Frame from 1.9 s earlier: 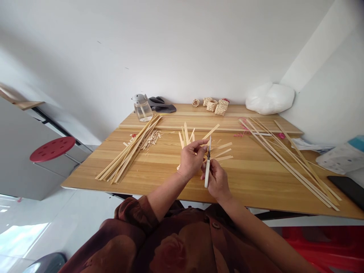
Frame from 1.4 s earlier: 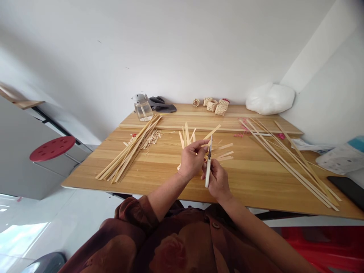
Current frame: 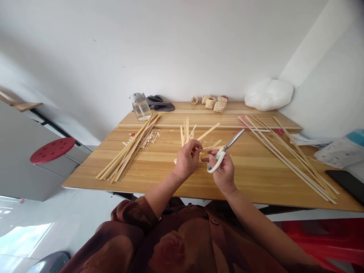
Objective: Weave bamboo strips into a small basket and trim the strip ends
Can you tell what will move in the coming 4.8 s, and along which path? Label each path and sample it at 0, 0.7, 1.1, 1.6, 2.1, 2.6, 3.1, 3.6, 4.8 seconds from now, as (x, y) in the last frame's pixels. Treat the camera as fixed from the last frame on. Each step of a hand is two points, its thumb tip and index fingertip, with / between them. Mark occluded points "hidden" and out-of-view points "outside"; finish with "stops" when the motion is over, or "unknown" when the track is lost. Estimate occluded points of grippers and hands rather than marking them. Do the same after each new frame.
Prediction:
white-handled scissors: (224, 150) (221, 155) (221, 155) (212, 165) (213, 162) (211, 158) (210, 158) (215, 159) (209, 158)
left hand: (199, 149)/(202, 148) (205, 151)/(209, 147) (210, 152)/(212, 151) (203, 145)/(207, 145) (205, 148)/(209, 145) (205, 148)/(208, 144) (206, 147)/(210, 144) (210, 147)/(209, 146) (206, 146)/(207, 140)
right hand: (210, 154)/(213, 154) (207, 160)/(210, 158) (208, 161)/(211, 160) (204, 172)/(208, 175) (206, 165)/(210, 171) (204, 163)/(209, 167) (204, 161)/(210, 168) (207, 163)/(209, 168) (202, 162)/(207, 169)

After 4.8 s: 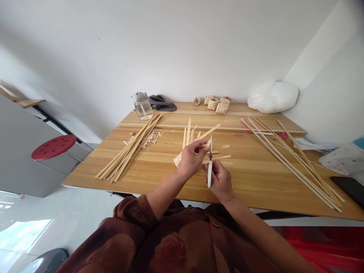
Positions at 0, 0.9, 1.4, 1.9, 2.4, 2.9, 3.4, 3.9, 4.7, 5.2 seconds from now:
white-handled scissors: (210, 161) (222, 169) (213, 169) (213, 163) (210, 160) (209, 159) (211, 160) (215, 163) (208, 159) (206, 157)
left hand: (208, 148)/(209, 142) (207, 153)/(206, 153) (204, 148)/(205, 148) (210, 145)/(208, 144) (210, 144)/(208, 145) (210, 144)/(208, 145) (210, 141)/(209, 149) (213, 143)/(212, 145) (209, 142)/(207, 146) (207, 141)/(206, 144)
right hand: (204, 165)/(209, 172) (215, 174)/(214, 178) (207, 173)/(211, 177) (206, 168)/(211, 172) (203, 165)/(212, 171) (203, 163)/(211, 171) (205, 163)/(212, 171) (207, 166)/(211, 172) (202, 162)/(208, 168) (201, 161)/(206, 166)

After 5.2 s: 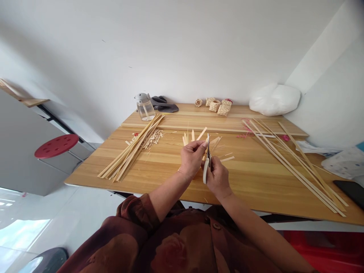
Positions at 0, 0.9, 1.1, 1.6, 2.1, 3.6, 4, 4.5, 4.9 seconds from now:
white-handled scissors: (208, 159) (226, 166) (222, 167) (215, 164) (213, 161) (212, 159) (211, 159) (225, 164) (225, 166)
unfinished woven bamboo basket: (197, 156) (196, 154) (194, 154) (196, 154) (196, 154) (196, 154) (196, 154) (192, 151) (190, 150)
left hand: (209, 142)/(208, 145) (211, 151)/(210, 147) (215, 150)/(211, 149) (215, 147)/(214, 144) (213, 147)/(214, 144) (216, 146)/(214, 146) (214, 145)/(213, 146) (204, 149)/(207, 143) (200, 149)/(202, 145)
right hand: (203, 162)/(208, 168) (217, 170)/(218, 174) (214, 171)/(216, 176) (209, 168)/(212, 173) (207, 164)/(210, 171) (206, 162)/(208, 167) (205, 162)/(207, 168) (217, 169)/(216, 173) (218, 170)/(216, 173)

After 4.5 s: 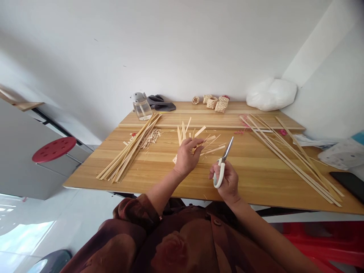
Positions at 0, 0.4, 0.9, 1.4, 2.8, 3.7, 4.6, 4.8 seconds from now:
white-handled scissors: (223, 161) (223, 163) (241, 158) (234, 152) (213, 165) (210, 159) (213, 161) (213, 161)
unfinished woven bamboo basket: (190, 149) (188, 148) (191, 155) (193, 152) (198, 153) stops
left hand: (201, 147)/(204, 141) (198, 146)/(199, 143) (198, 143)/(194, 143) (198, 143)/(201, 139) (205, 138)/(202, 142) (211, 143)/(209, 144) (211, 145)/(211, 146) (213, 146)/(209, 145)
right hand: (215, 166)/(214, 170) (216, 167)/(215, 170) (229, 160)/(227, 159) (221, 155)/(222, 156) (207, 174)/(209, 179) (201, 165)/(208, 168) (207, 165)/(211, 171) unknown

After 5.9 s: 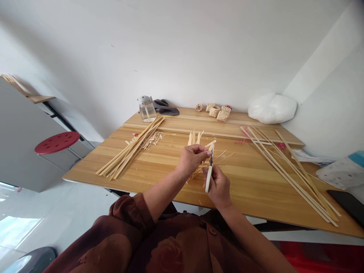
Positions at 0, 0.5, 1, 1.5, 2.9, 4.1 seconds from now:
white-handled scissors: (210, 166) (220, 171) (215, 172) (211, 174) (214, 169) (214, 169)
left hand: (216, 152)/(208, 153) (207, 156)/(209, 156) (210, 154)/(209, 157) (210, 151)/(211, 148) (213, 157)/(216, 157) (217, 156)/(216, 154)
right hand: (204, 169)/(208, 177) (212, 174)/(212, 180) (208, 175)/(209, 182) (204, 177)/(208, 182) (208, 171)/(212, 180) (207, 171)/(209, 177)

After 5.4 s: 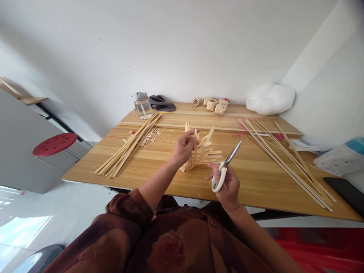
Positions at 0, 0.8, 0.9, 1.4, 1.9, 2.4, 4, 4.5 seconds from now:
white-handled scissors: (225, 165) (215, 160) (214, 159) (212, 155) (223, 163) (209, 160) (212, 158) (215, 161)
left hand: (197, 137)/(199, 131) (192, 151)/(196, 148) (192, 152)/(196, 147) (202, 145)/(201, 147) (204, 140)/(202, 142) (206, 143)/(206, 139) (211, 144)/(211, 149) (214, 143)/(212, 144)
right hand: (215, 168)/(214, 169) (204, 165)/(205, 166) (203, 163)/(204, 165) (202, 159)/(203, 161) (211, 167)/(213, 168) (199, 165)/(206, 170) (205, 161)/(211, 171) (206, 164)/(212, 172)

